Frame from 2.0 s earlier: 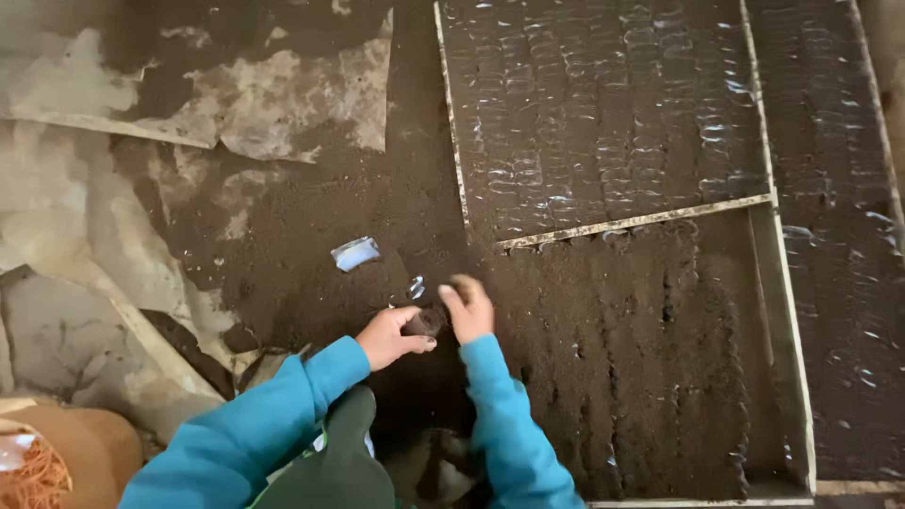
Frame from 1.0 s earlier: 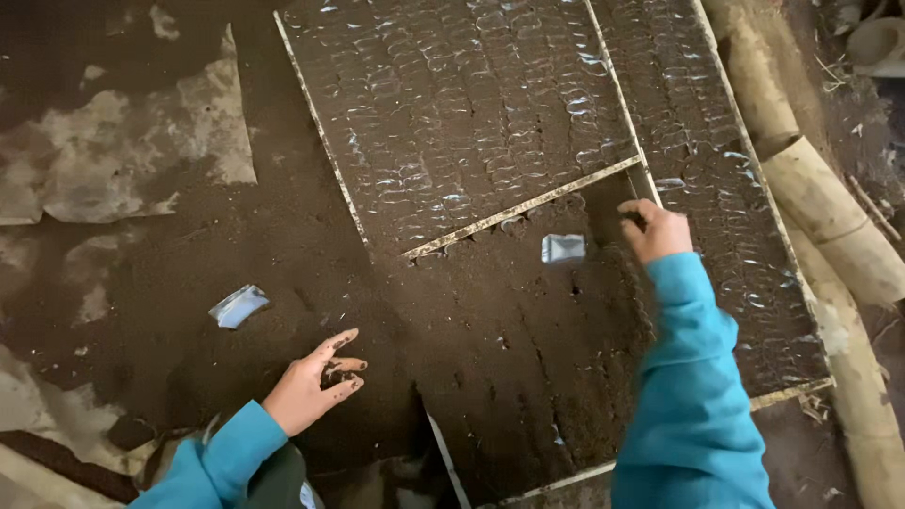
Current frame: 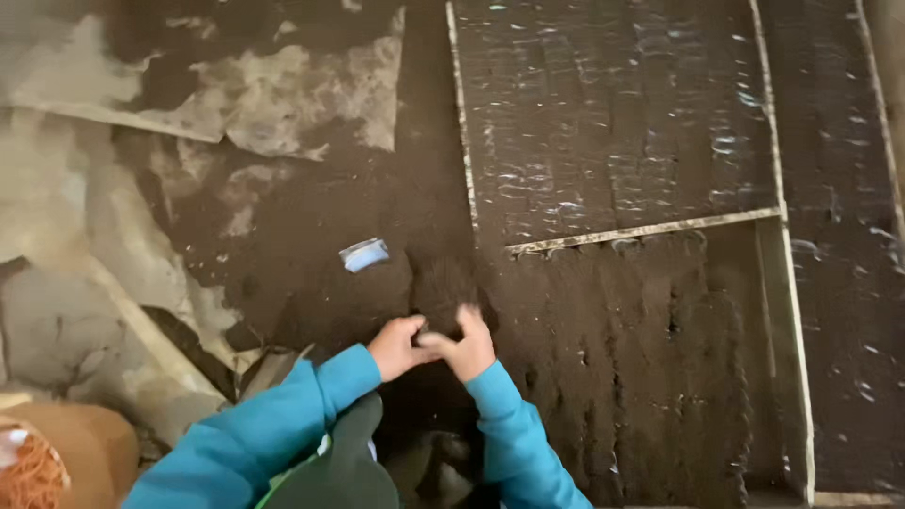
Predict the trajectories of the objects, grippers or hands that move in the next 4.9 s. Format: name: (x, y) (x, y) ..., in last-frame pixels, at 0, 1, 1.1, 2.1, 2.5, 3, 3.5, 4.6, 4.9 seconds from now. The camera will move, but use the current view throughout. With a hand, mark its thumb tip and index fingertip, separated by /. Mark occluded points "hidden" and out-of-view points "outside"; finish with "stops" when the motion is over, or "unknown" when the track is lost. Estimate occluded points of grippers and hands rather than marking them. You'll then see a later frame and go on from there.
small plastic seedling bag: (428, 334) (424, 328) (424, 330) (423, 327) (493, 344) (706, 293) hidden hidden hidden
small plastic seedling bag: hidden hidden hidden hidden hidden hidden hidden (451, 283) (442, 303)
left hand: (438, 355)/(428, 344) (436, 347)/(436, 336) (433, 346)/(435, 334) (433, 347)/(439, 332) (445, 348)/(470, 300) (448, 338)/(458, 311) (445, 345)/(454, 334) (447, 322)/(443, 310) (441, 308)/(427, 310)
right hand: (433, 326)/(458, 306) (454, 307)/(445, 293) (452, 323)/(437, 304) (445, 313)/(436, 305) (523, 348)/(518, 327) (719, 296)/(709, 277) (444, 253)/(466, 252) (450, 298)/(442, 293) (441, 324)/(433, 320)

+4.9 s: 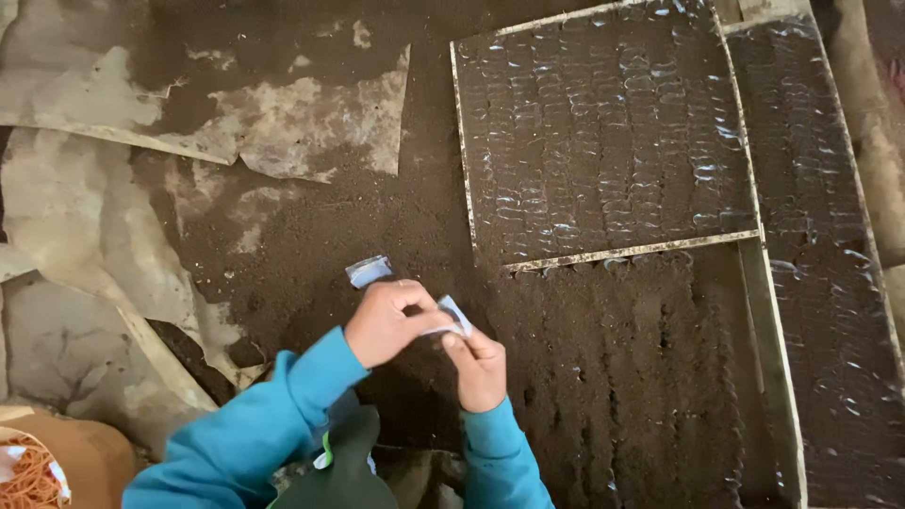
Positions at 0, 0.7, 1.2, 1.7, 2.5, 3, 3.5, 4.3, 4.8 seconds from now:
small plastic seedling bag: (448, 317) (418, 312) (440, 318) (436, 333) (419, 363) (417, 353) (497, 355) hidden hidden
left hand: (448, 320)/(434, 322) (413, 309)/(414, 307) (445, 324)/(440, 324) (444, 336)/(438, 334) (432, 395)/(424, 369) (428, 375)/(417, 360) (438, 339)/(444, 286) (365, 273)/(363, 267) (431, 324)/(433, 324)
right hand: (447, 337)/(439, 333) (381, 212)/(392, 216) (451, 242)/(442, 252) (451, 249)/(447, 264) (442, 361)/(457, 318) (430, 327)/(433, 318) (511, 357)/(508, 335) (637, 283)/(641, 260) (424, 239)/(425, 240)

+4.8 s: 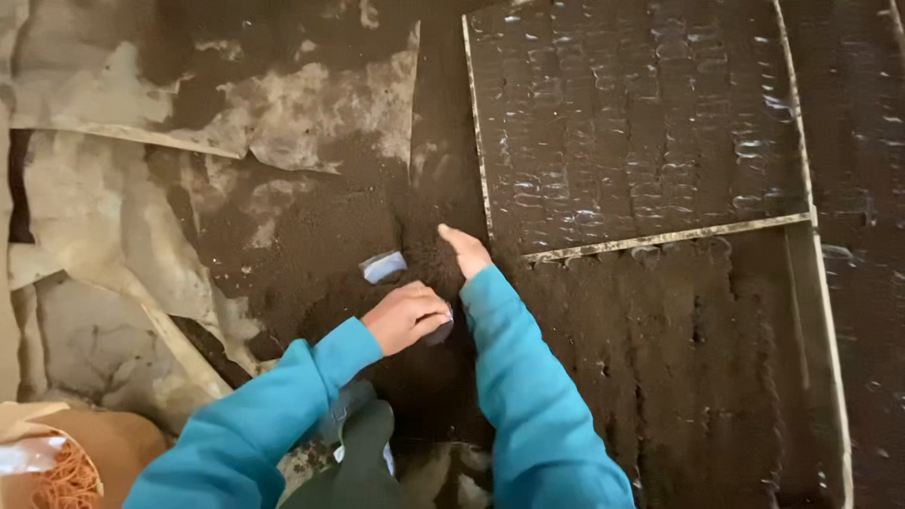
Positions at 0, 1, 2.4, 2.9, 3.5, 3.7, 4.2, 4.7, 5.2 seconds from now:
small plastic seedling bag: (440, 324) (442, 335) (427, 342) (430, 341) (430, 337) (428, 337) (721, 306) hidden hidden
small plastic seedling bag: hidden hidden hidden (425, 373) (423, 367) (418, 373) (452, 346) (479, 354) (447, 349)
left hand: (445, 321)/(447, 321) (449, 340)/(443, 335) (434, 366)/(433, 347) (441, 358)/(445, 338) (438, 353)/(440, 336) (442, 354)/(439, 341) (448, 348)/(461, 285) (482, 350)/(485, 293) (454, 335)/(454, 306)
right hand: (438, 231)/(440, 231) (477, 242)/(475, 256) (422, 352)/(433, 340) (453, 310)/(455, 302) (443, 301)/(447, 295) (451, 329)/(441, 312) (718, 305)/(710, 277) (677, 290)/(683, 264) (476, 360)/(460, 320)

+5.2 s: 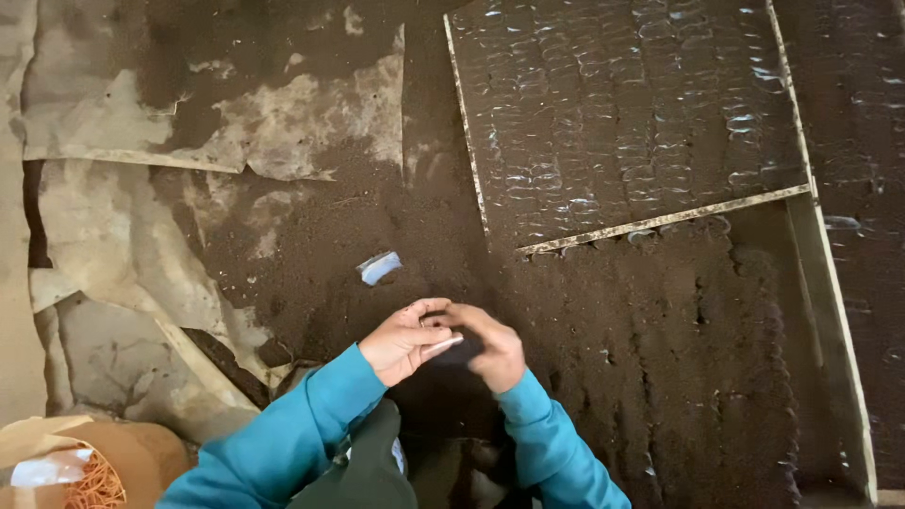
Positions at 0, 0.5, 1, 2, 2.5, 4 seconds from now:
small plastic seedling bag: (443, 346) (418, 339) (423, 349) (436, 337) stops
left hand: (449, 332)/(449, 304) (443, 342)/(435, 307) (426, 336)/(416, 340) (444, 329)/(442, 331) (444, 324)/(446, 326) (436, 354)/(429, 323)
right hand: (469, 356)/(453, 317) (432, 335)/(428, 330) (433, 339)/(433, 332) (427, 245)/(434, 254) (455, 264)/(449, 243) (462, 308)/(473, 297)

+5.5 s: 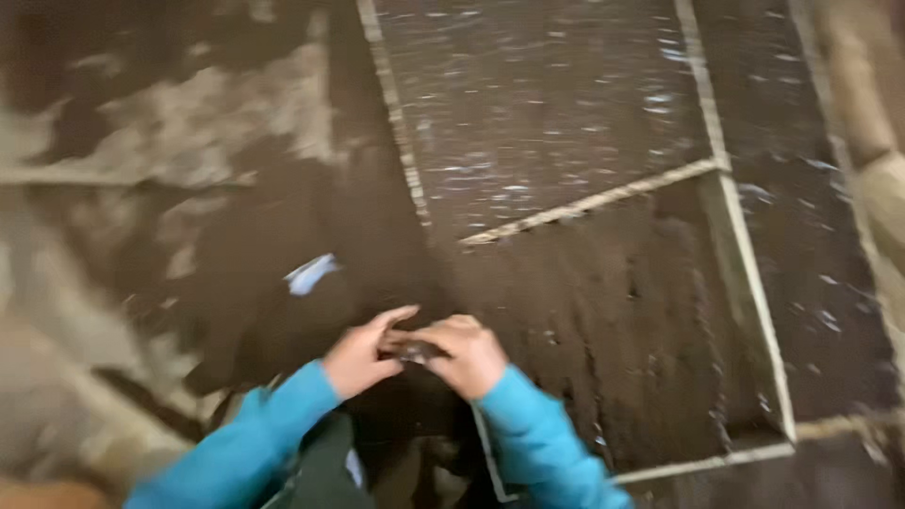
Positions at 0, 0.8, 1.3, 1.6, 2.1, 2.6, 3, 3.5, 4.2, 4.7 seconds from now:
small plastic seedling bag: hidden hidden (353, 322) (382, 326) (383, 340) (390, 327) (379, 317) (384, 345) (379, 334) (378, 330)
left hand: (399, 352)/(405, 306) (297, 271)/(292, 264) (350, 311)/(354, 308) (394, 316)/(394, 317) (384, 330)/(385, 326) (383, 327)/(378, 327) (380, 328)/(369, 329) (396, 365)/(388, 339) (391, 348)/(382, 334) (393, 346)/(389, 332)
right hand: (425, 347)/(418, 326) (610, 223)/(619, 203) (340, 226)/(349, 225) (383, 227)/(376, 234) (384, 239)/(379, 255) (363, 241)/(373, 246) (399, 310)/(387, 284) (381, 350)/(394, 324) (387, 289)/(385, 285) (374, 281)/(384, 271)

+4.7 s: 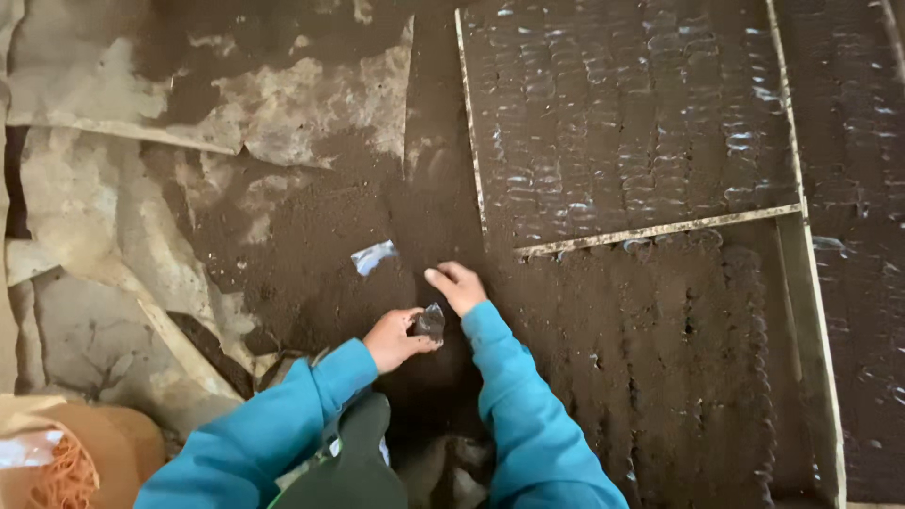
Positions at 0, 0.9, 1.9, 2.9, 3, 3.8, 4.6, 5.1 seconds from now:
small plastic seedling bag: (427, 324) (758, 240) hidden hidden hidden hidden hidden hidden
small plastic seedling bag: hidden (436, 313) (424, 315) (428, 317) (431, 315) (432, 326) (417, 308) (415, 333)
left hand: (440, 342)/(437, 328) (441, 337)/(443, 286) (399, 313)/(407, 293) (437, 314)/(436, 316) (442, 315)/(441, 315) (441, 323)/(440, 323) (428, 314)/(419, 313) (427, 357)/(422, 321)
right hand: (429, 277)/(438, 269) (771, 248)/(772, 227) (437, 328)/(435, 322) (437, 218)/(440, 222) (443, 221)/(444, 231) (436, 237)/(436, 238) (441, 283)/(432, 266) (420, 333)/(448, 298)

